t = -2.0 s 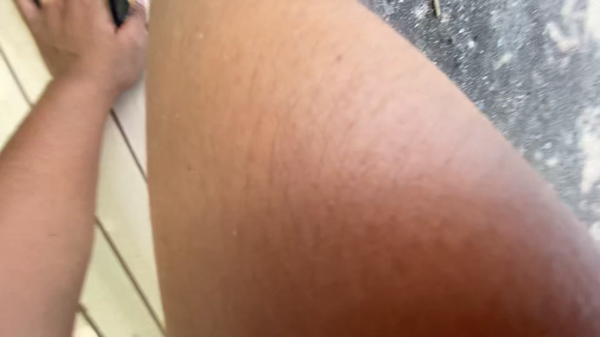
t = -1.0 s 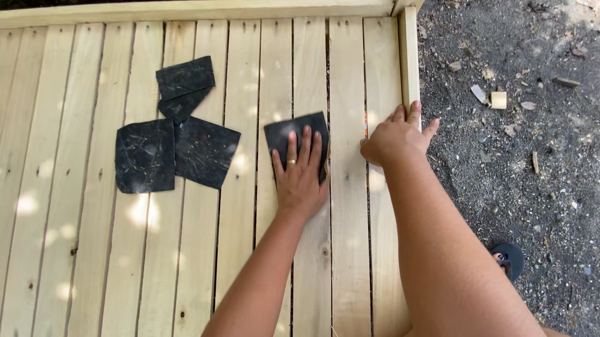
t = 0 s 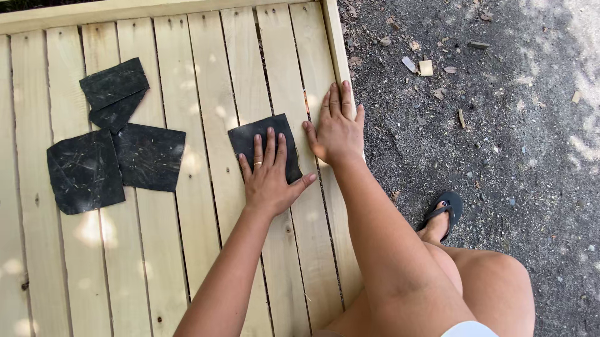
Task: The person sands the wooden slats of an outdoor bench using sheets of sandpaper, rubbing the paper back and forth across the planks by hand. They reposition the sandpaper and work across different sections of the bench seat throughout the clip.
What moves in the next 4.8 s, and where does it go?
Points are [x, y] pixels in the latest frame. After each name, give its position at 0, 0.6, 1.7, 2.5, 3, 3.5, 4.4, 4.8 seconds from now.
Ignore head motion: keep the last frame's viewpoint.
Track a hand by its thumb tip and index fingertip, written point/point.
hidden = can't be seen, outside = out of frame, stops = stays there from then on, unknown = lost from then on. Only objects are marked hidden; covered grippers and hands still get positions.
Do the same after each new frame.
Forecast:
dark sandpaper sheet with tan backing: [264, 150] [275, 163] [278, 177] [273, 132] [291, 97] [295, 164] [272, 249] [234, 126]
left hand: [310, 173]/[276, 128] [169, 182]/[148, 149] [195, 186]/[176, 153] [197, 184]/[179, 150] [196, 189]/[177, 154] [197, 185]/[178, 150] [200, 175]/[182, 148] [199, 178]/[181, 151]
right hand: [302, 119]/[329, 84] [310, 120]/[336, 88] [248, 179]/[252, 142] [244, 138]/[251, 102] [260, 99]/[272, 62] [265, 160]/[272, 127] [247, 250]/[246, 225] [205, 134]/[207, 100]

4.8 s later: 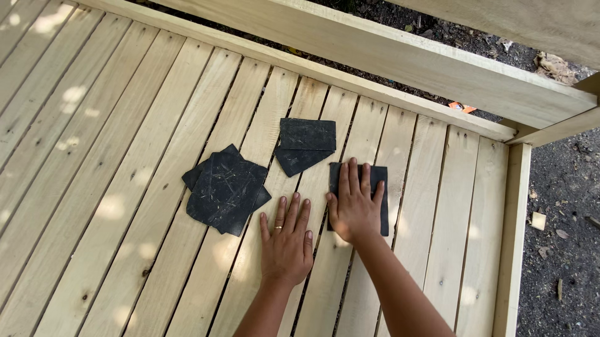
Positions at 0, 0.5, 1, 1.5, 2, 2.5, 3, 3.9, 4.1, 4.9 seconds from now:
dark sandpaper sheet with tan backing: [358, 198] [351, 310] [379, 144] [368, 266] [381, 143] [380, 263] [401, 250] [369, 221] [356, 236] [353, 265]
right hand: [331, 194]/[347, 165] [319, 304]/[337, 274] [351, 135]/[369, 110] [340, 260]/[354, 232] [355, 138]/[366, 114] [346, 293]/[378, 239] [419, 254]/[409, 242] [367, 228]/[377, 224] [357, 225]/[365, 229] [329, 286]/[327, 241]

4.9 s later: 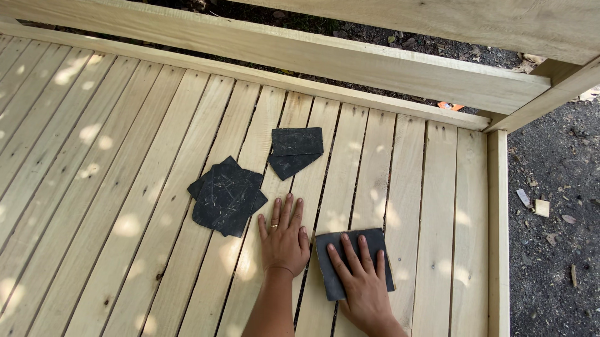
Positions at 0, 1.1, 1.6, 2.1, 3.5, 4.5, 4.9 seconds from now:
dark sandpaper sheet with tan backing: [354, 262] [369, 173] [368, 159] [364, 158] [364, 176] [364, 165] [357, 204]
left hand: [301, 229]/[299, 199] [312, 231]/[308, 200] [315, 231]/[311, 200] [314, 232]/[311, 201] [310, 232]/[308, 201] stops
right hand: [334, 285]/[327, 241] [353, 197]/[344, 180] [353, 195]/[343, 185] [346, 190]/[341, 183] [339, 197]/[336, 183] [337, 195]/[337, 186] [330, 228]/[330, 219]

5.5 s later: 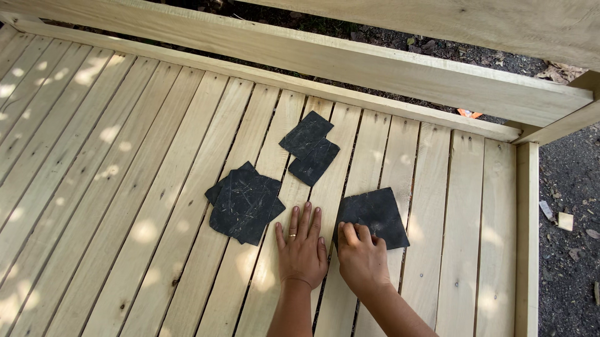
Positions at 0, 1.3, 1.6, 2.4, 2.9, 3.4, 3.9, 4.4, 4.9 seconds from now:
dark sandpaper sheet with tan backing: [372, 220] [368, 197] [373, 176] [382, 158] [375, 223] [387, 156] [386, 158] [384, 219] [415, 230]
right hand: [348, 245]/[345, 222] [339, 227]/[341, 222] [345, 206]/[348, 204] [353, 185]/[355, 181] [353, 250]/[351, 231] [359, 177]/[361, 173] [356, 182]/[359, 173] [368, 248]/[363, 230] [410, 257]/[391, 225]

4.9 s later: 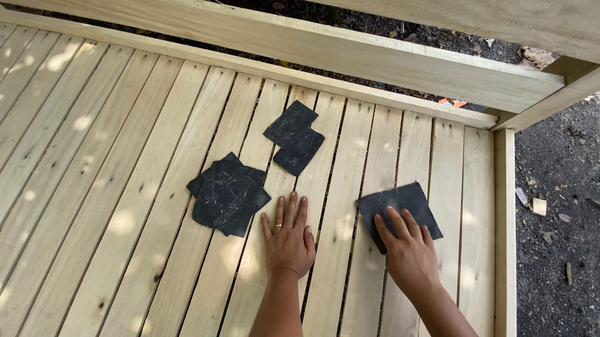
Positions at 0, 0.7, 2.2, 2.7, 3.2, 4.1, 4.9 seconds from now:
dark sandpaper sheet with tan backing: [399, 217] [421, 210] [381, 197] [375, 197] [377, 183] [378, 182] [376, 194]
right hand: [395, 244]/[376, 213] [435, 223]/[434, 203] [381, 223]/[386, 196] [388, 222]/[390, 187] [390, 219]/[388, 183] [390, 218]/[386, 182] [391, 224]/[386, 188]

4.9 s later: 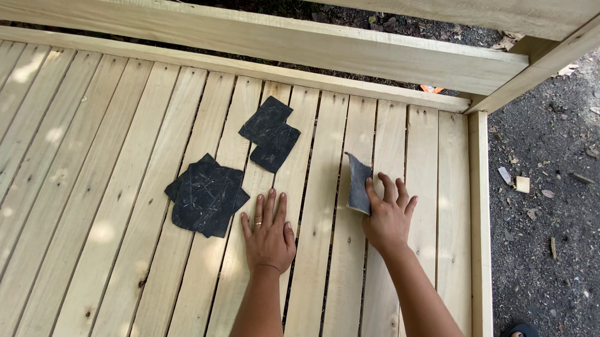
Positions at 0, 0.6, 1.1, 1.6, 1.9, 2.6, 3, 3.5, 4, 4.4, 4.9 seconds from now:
dark sandpaper sheet with tan backing: [359, 183] [360, 166] [356, 167] [353, 189] [356, 169] [358, 180] [358, 170] [353, 172] [356, 192] [357, 188] [355, 163]

